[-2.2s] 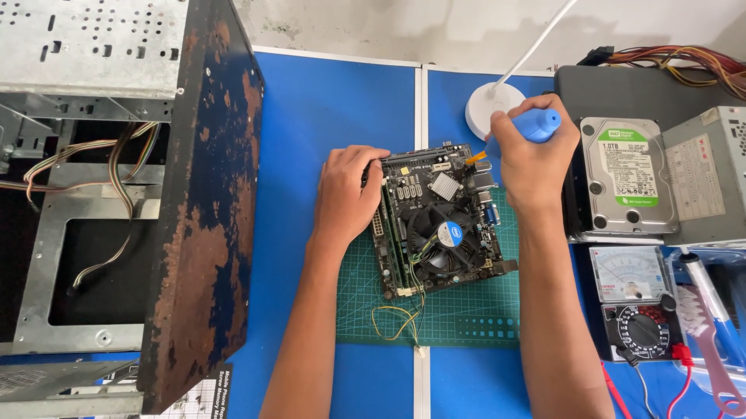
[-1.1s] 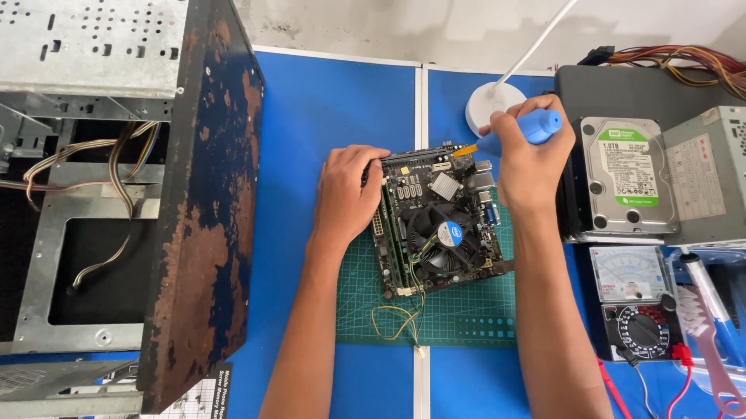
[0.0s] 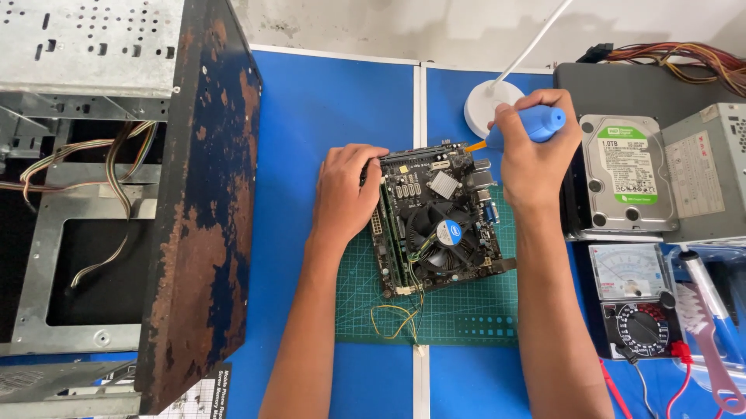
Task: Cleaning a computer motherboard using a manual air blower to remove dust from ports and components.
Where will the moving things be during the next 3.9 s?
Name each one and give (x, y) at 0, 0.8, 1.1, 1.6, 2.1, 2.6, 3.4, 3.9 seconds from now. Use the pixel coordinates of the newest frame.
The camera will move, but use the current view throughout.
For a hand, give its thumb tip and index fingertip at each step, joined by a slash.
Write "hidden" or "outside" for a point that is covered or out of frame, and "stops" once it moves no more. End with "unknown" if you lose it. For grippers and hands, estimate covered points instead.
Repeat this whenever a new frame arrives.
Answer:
blue rubber air blower with orange nozzle: (530, 126) (505, 130) (506, 131) (497, 134) (491, 135) (490, 134) (509, 129) (512, 128)
right hand: (504, 105)/(520, 113) (477, 122)/(483, 119) (475, 124)/(484, 128) (465, 126)/(476, 129) (449, 129)/(466, 128) (453, 121)/(471, 128) (473, 112)/(493, 118) (479, 108)/(496, 115)

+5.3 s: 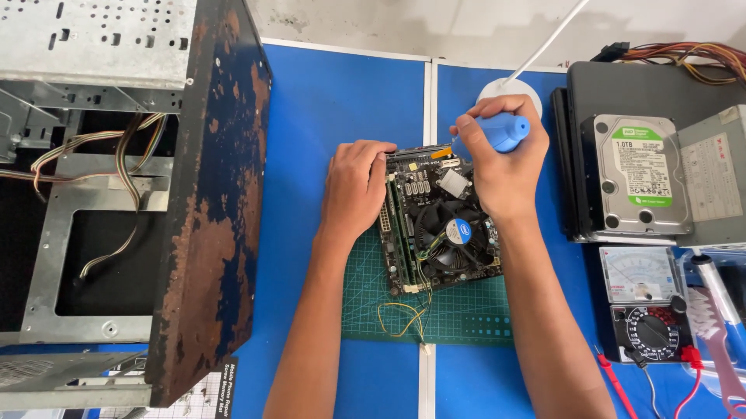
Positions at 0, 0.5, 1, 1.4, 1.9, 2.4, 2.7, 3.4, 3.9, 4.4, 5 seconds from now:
blue rubber air blower with orange nozzle: (497, 134) (495, 134) (485, 133) (484, 128) (503, 131) (499, 131) (497, 139) (487, 135) (469, 140) (463, 136) (456, 139)
right hand: (465, 116)/(481, 121) (464, 110)/(478, 124) (455, 108)/(471, 120) (456, 104)/(475, 105) (468, 119)/(486, 119) (465, 119)/(482, 119) (465, 131)/(479, 143) (451, 124)/(465, 126) (431, 128)/(451, 133) (423, 123)/(456, 120) (428, 120)/(443, 120)

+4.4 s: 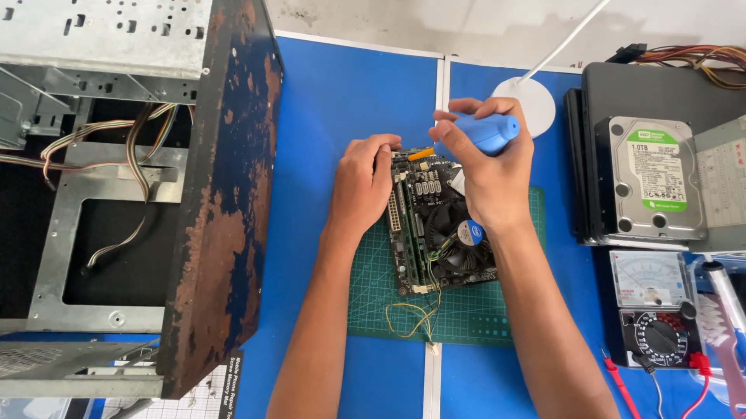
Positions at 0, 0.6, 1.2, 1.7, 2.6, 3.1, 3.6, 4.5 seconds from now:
blue rubber air blower with orange nozzle: (479, 134) (473, 137) (478, 134) (468, 139) (457, 143) (448, 148) stops
right hand: (438, 120)/(472, 118) (444, 117)/(459, 117) (457, 110)/(472, 118) (441, 118)/(456, 122) (413, 142)/(439, 126) (407, 145)/(427, 136) (413, 145)/(430, 145) (418, 137)/(426, 142)

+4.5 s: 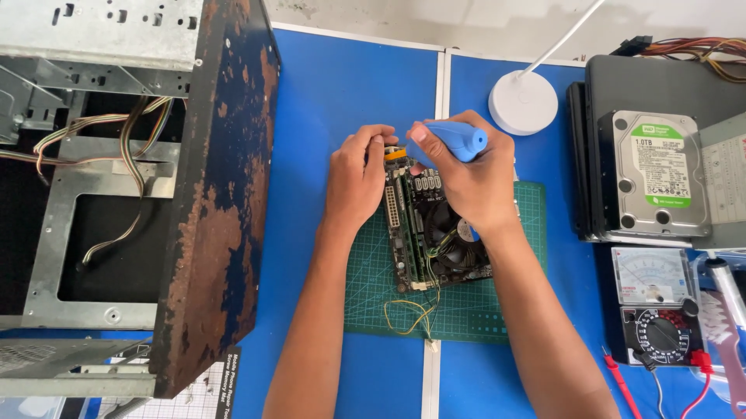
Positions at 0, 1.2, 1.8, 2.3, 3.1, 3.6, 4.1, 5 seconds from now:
blue rubber air blower with orange nozzle: (449, 141) (449, 139) (455, 137) (461, 134) (469, 131) (486, 126) (480, 129) (477, 132)
right hand: (417, 131)/(425, 136) (410, 132)/(427, 114) (430, 123)/(437, 125) (439, 111)/(433, 130) (442, 111)/(444, 126) (452, 105)/(462, 102) (452, 102)/(458, 108) (457, 109)/(452, 137)

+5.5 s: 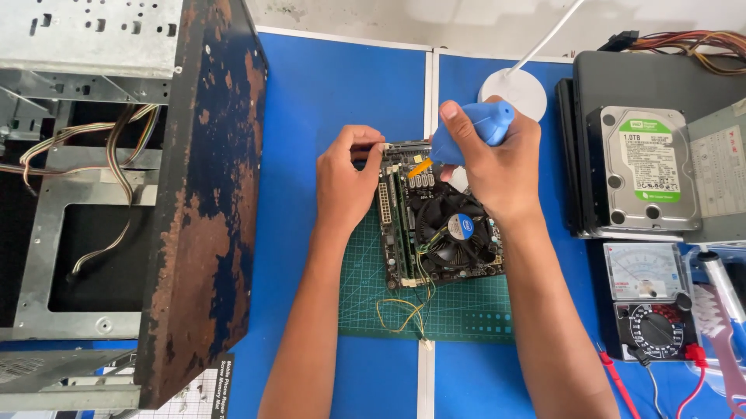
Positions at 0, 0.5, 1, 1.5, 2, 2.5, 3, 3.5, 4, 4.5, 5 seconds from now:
blue rubber air blower with orange nozzle: (474, 129) (491, 121) (484, 122) (474, 127) (487, 126) (487, 124) (461, 129) (471, 113) (477, 115) (467, 122) (464, 127)
left hand: (377, 145)/(380, 140) (382, 151)/(395, 140) (405, 172)/(398, 133) (405, 168)/(394, 126) (382, 147)/(394, 134) (373, 150)/(391, 133) stops
right hand: (452, 109)/(456, 140) (472, 91)/(467, 116) (463, 94)/(464, 99) (448, 102)/(450, 120) (463, 98)/(458, 111) (463, 101)/(461, 111) (440, 106)/(441, 109) (439, 111)/(455, 89) (452, 102)/(452, 102) (444, 113)/(449, 117) (437, 116)/(443, 127)

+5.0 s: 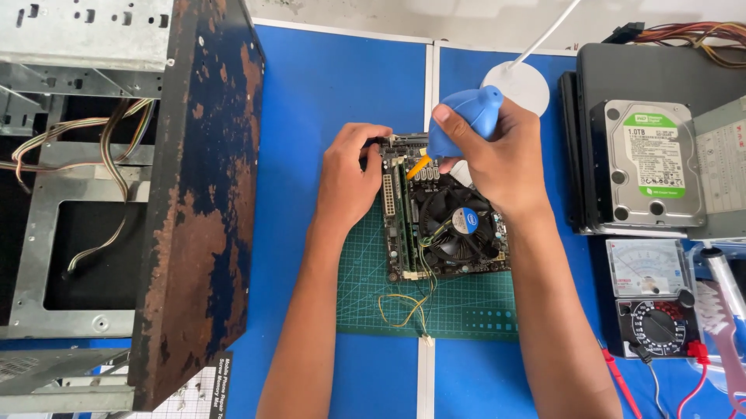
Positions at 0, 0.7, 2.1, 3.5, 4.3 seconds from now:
blue rubber air blower with orange nozzle: (465, 121) (482, 120) (464, 154) (429, 133) (451, 116)
right hand: (437, 110)/(444, 121) (463, 101)/(475, 126) (436, 126)/(452, 153) (401, 130)/(409, 112) (423, 112)/(430, 96)

